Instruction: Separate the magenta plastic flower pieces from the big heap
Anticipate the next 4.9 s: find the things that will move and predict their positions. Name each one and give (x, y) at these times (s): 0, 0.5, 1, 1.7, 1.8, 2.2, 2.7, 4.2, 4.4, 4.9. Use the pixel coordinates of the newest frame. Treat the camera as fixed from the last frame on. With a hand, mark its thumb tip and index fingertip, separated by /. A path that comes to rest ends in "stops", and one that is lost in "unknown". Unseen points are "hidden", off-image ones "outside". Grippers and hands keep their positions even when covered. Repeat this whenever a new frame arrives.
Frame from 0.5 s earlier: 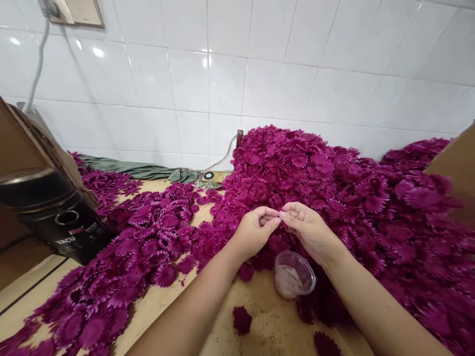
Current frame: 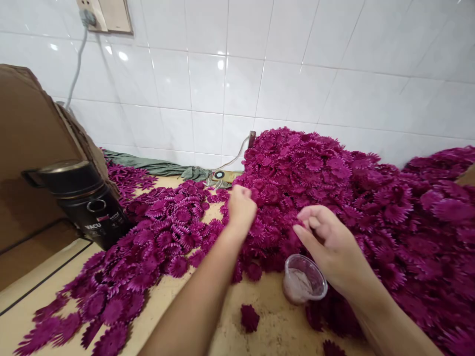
magenta plastic flower piece: (303, 222) (306, 218) (318, 216) hidden hidden hidden hidden hidden hidden hidden
small stack of magenta flower pieces: hidden hidden hidden hidden hidden hidden hidden (287, 222) (286, 222) (276, 219)
left hand: (246, 197)/(251, 198) (254, 202)/(258, 200) (218, 190)/(220, 188) (222, 201)/(225, 196) (220, 201)/(222, 200) (202, 192)/(206, 188) (254, 192)/(256, 189) (285, 222)/(282, 217) (290, 230)/(290, 218) (263, 203)/(265, 206)
right hand: (293, 225)/(298, 222) (298, 219)/(296, 219) (310, 221)/(313, 214) (340, 248)/(335, 239) (342, 247)/(336, 238) (355, 256)/(346, 244) (313, 243)/(307, 226) (291, 218)/(290, 222) (292, 216)/(294, 226) (270, 225)/(268, 220)

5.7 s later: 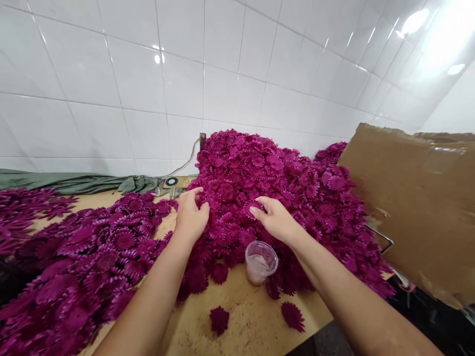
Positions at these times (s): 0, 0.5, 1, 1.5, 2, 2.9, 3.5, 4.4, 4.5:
small stack of magenta flower pieces: (254, 209) (253, 211) (272, 213) (261, 210) hidden hidden hidden hidden hidden
magenta plastic flower piece: hidden hidden (216, 179) (235, 198) (241, 203) (210, 182) hidden hidden hidden
left hand: (207, 203)/(205, 191) (252, 209)/(256, 205) (218, 179)/(212, 178) (239, 189)/(234, 198) (247, 206)/(242, 207) (221, 180)/(215, 195) (262, 208)/(259, 200) (234, 197)/(238, 189) (247, 199)/(251, 196)
right hand: (251, 209)/(251, 211) (253, 205)/(255, 216) (267, 214)/(266, 214) (259, 203)/(262, 212) (244, 207)/(242, 209) (264, 185)/(269, 192) (254, 195)/(257, 203) (265, 206)/(264, 208) (265, 204)/(267, 210)

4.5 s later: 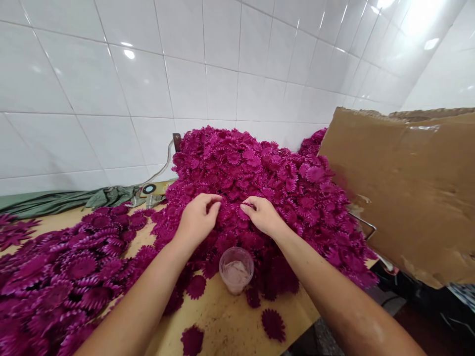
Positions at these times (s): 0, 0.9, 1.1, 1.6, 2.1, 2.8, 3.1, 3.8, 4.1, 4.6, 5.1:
magenta plastic flower piece: (224, 206) (199, 181) hidden hidden hidden hidden hidden hidden hidden hidden hidden
small stack of magenta flower pieces: hidden (241, 207) (257, 202) (225, 214) (223, 215) (210, 223) (210, 228) (207, 233) (197, 236) (200, 237) (187, 241)
left hand: (218, 204)/(223, 200) (200, 187)/(204, 182) (200, 200)/(200, 186) (225, 210)/(223, 217) (228, 216)/(226, 225) (214, 218)/(208, 234) (214, 226)/(210, 236) (206, 226)/(204, 243) (203, 231)/(201, 239) (201, 225)/(202, 243) (190, 233)/(183, 249)
right hand: (240, 206)/(242, 212) (241, 202)/(249, 212) (254, 197)/(262, 209) (229, 218)/(232, 206) (223, 212)/(223, 219) (212, 223)/(214, 219) (209, 223)/(210, 225) (210, 217)/(214, 223) (237, 197)/(237, 190) (202, 242)/(208, 238) (237, 198)/(239, 191)

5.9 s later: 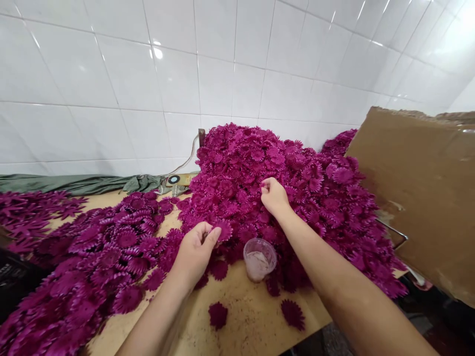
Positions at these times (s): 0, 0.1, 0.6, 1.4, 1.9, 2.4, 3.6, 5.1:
small stack of magenta flower pieces: (223, 230) (218, 227) (223, 227) (216, 230) (223, 228) (220, 231) (192, 236) (200, 234)
left hand: (223, 227)/(214, 241) (219, 222)/(210, 238) (223, 220)/(218, 236) (216, 225)/(206, 242) (218, 225)/(211, 240) (222, 230)/(218, 233) (188, 224)/(193, 235) (195, 229)/(197, 233)
right hand: (262, 191)/(257, 185) (258, 195)/(253, 185) (220, 226)/(227, 227) (210, 240)/(220, 239) (226, 214)/(233, 218) (250, 200)/(248, 184) (262, 180)/(264, 184) (205, 208)/(226, 220)

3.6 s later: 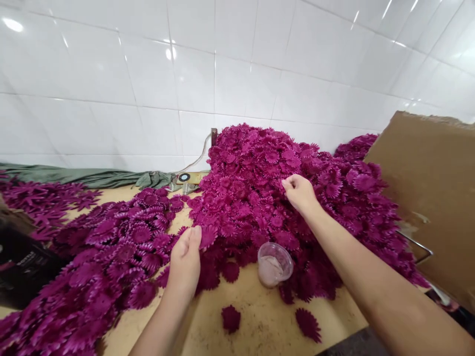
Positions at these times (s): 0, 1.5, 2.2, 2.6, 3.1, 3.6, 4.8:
small stack of magenta flower pieces: (207, 235) (216, 234) (211, 232) (215, 226) (211, 232) (218, 235) (210, 245)
left hand: (204, 223)/(207, 234) (211, 228)/(212, 232) (210, 225)/(206, 243) (217, 230)/(211, 240) (219, 231)/(211, 242) (219, 236)/(214, 244) (203, 245)/(197, 259)
right hand: (276, 182)/(279, 186) (222, 208)/(241, 221) (200, 245)/(215, 238) (219, 217)/(216, 225) (210, 238)/(213, 234) (263, 184)/(264, 176) (267, 195)/(270, 197)

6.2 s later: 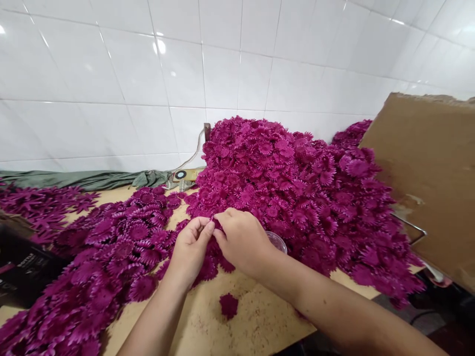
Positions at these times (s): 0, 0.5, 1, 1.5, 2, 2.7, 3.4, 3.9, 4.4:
small stack of magenta flower pieces: (216, 224) (220, 224) (223, 219) (225, 222) (216, 224) (203, 222) (213, 225) (196, 218) (200, 221)
left hand: (219, 222)/(215, 232) (218, 225)/(213, 219) (224, 229)/(222, 216) (221, 224)/(222, 217) (213, 215)/(210, 219) (202, 214)/(206, 210) (217, 219)/(218, 242) (181, 211)/(190, 225) (203, 211)/(200, 218)
right hand: (217, 227)/(215, 226) (222, 215)/(231, 230) (219, 217)/(228, 234) (220, 226)/(227, 240) (212, 236)/(223, 259) (217, 222)/(213, 209) unknown

